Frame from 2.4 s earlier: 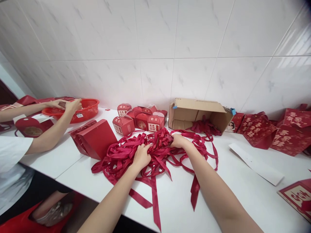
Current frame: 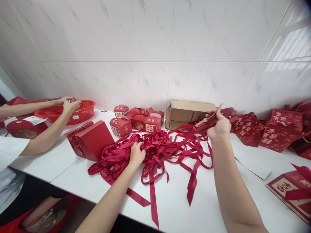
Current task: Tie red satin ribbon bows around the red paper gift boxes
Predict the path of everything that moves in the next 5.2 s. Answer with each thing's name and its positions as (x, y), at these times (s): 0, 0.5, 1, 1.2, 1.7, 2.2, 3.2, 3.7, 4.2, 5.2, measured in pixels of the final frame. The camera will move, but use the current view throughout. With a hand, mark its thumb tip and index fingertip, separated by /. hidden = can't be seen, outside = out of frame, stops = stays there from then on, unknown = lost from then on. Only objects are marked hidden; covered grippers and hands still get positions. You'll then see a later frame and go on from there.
bunch of small red paper tags: (210, 120) (193, 136) (178, 149) (181, 132) (179, 131) (165, 136) (163, 145) (179, 128) (166, 144) (177, 130)
left hand: (143, 150)/(146, 143) (134, 141)/(138, 138) (155, 160)/(158, 150) (151, 158)/(158, 157) (150, 159)/(157, 161) (157, 149)/(158, 151) (156, 148)/(158, 146) (155, 158)/(157, 149) (158, 159)/(158, 154) (156, 157)/(160, 147)

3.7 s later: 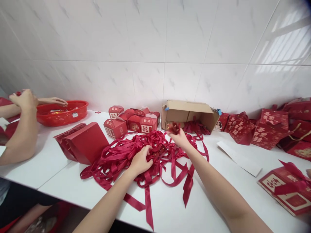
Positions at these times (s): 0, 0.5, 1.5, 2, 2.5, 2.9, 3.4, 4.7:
bunch of small red paper tags: (175, 129) (162, 145) (173, 131) (159, 152) (168, 133) (183, 136) (189, 156) (185, 158)
left hand: (151, 159)/(153, 150) (154, 160)/(154, 155) (152, 159)/(157, 148) (153, 157)/(154, 154) (153, 156)/(154, 151) (152, 152)/(151, 145) (163, 158)/(160, 157) (172, 149)/(168, 156)
right hand: (168, 133)/(170, 132) (164, 150)/(162, 147) (169, 134)/(168, 137) (160, 154)/(159, 154) (164, 139)/(164, 134) (179, 129)/(180, 136) (185, 141)/(189, 149) (179, 152)/(179, 152)

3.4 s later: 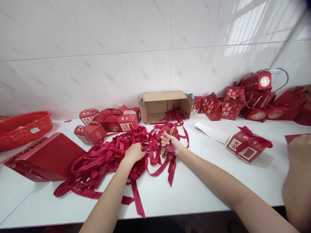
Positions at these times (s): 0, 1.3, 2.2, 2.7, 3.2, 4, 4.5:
bunch of small red paper tags: (168, 144) (165, 147) (172, 143) (173, 141) (171, 143) (172, 141) (177, 134)
left hand: (146, 152)/(143, 152) (151, 142)/(149, 149) (155, 148)/(155, 146) (151, 146)/(150, 147) (131, 134)/(131, 133) (130, 134)/(131, 134) (133, 137)/(132, 133)
right hand: (163, 131)/(167, 138) (159, 143)/(159, 142) (168, 133)/(170, 134) (168, 132)/(170, 133) (167, 133)/(167, 134) (169, 132)/(170, 134) (176, 126)/(176, 128)

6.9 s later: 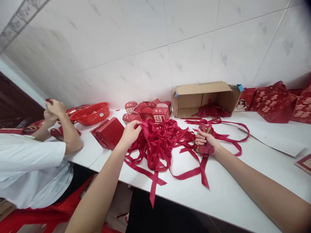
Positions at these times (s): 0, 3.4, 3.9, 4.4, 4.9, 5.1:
pile of red satin ribbons: (156, 140) (167, 127) (166, 134) stops
bunch of small red paper tags: (205, 142) (204, 136) (208, 125) (212, 114) (178, 132) (187, 125)
left hand: (142, 125)/(144, 125) (165, 122)/(164, 119) (167, 137)/(168, 129) stops

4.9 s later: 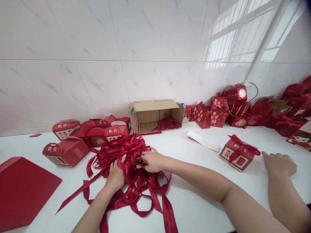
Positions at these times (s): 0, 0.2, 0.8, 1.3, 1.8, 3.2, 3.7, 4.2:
pile of red satin ribbons: (127, 165) (130, 164) (133, 165) (133, 164) (133, 165) (125, 165) (117, 141) (117, 131)
bunch of small red paper tags: (142, 161) (151, 151) (175, 133) (179, 135) stops
white paper sheet: (203, 141) (203, 141) (201, 138) (199, 136) (177, 121) (174, 129) stops
left hand: (126, 169)/(127, 155) (127, 169)/(128, 155) (128, 169)/(129, 156) (128, 169)/(129, 155) (128, 171)/(130, 156) (89, 157)/(82, 160) (115, 125)/(118, 125) unknown
right hand: (143, 166)/(143, 164) (152, 153)/(152, 150) (183, 138)/(178, 124) (200, 140)/(201, 137) (186, 125)/(181, 122) (145, 132)/(150, 136) (111, 125)/(107, 124) (121, 88)/(117, 95)

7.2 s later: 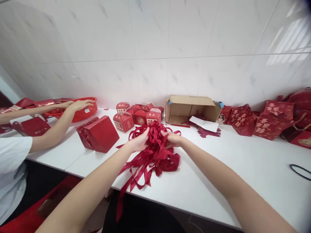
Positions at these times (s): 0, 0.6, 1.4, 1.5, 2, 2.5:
pile of red satin ribbons: (155, 149) (160, 145) (157, 138) (159, 140) (160, 140) (156, 143)
left hand: (150, 127)/(159, 136) (156, 120)/(162, 127) (156, 160)/(160, 144) (154, 132)/(154, 119) (150, 150)/(151, 140) (163, 163)/(163, 152)
right hand: (162, 130)/(161, 137) (161, 122)/(159, 133) (160, 154)/(161, 151) (163, 130)/(161, 129) (173, 128)/(172, 128) (141, 122)/(141, 123)

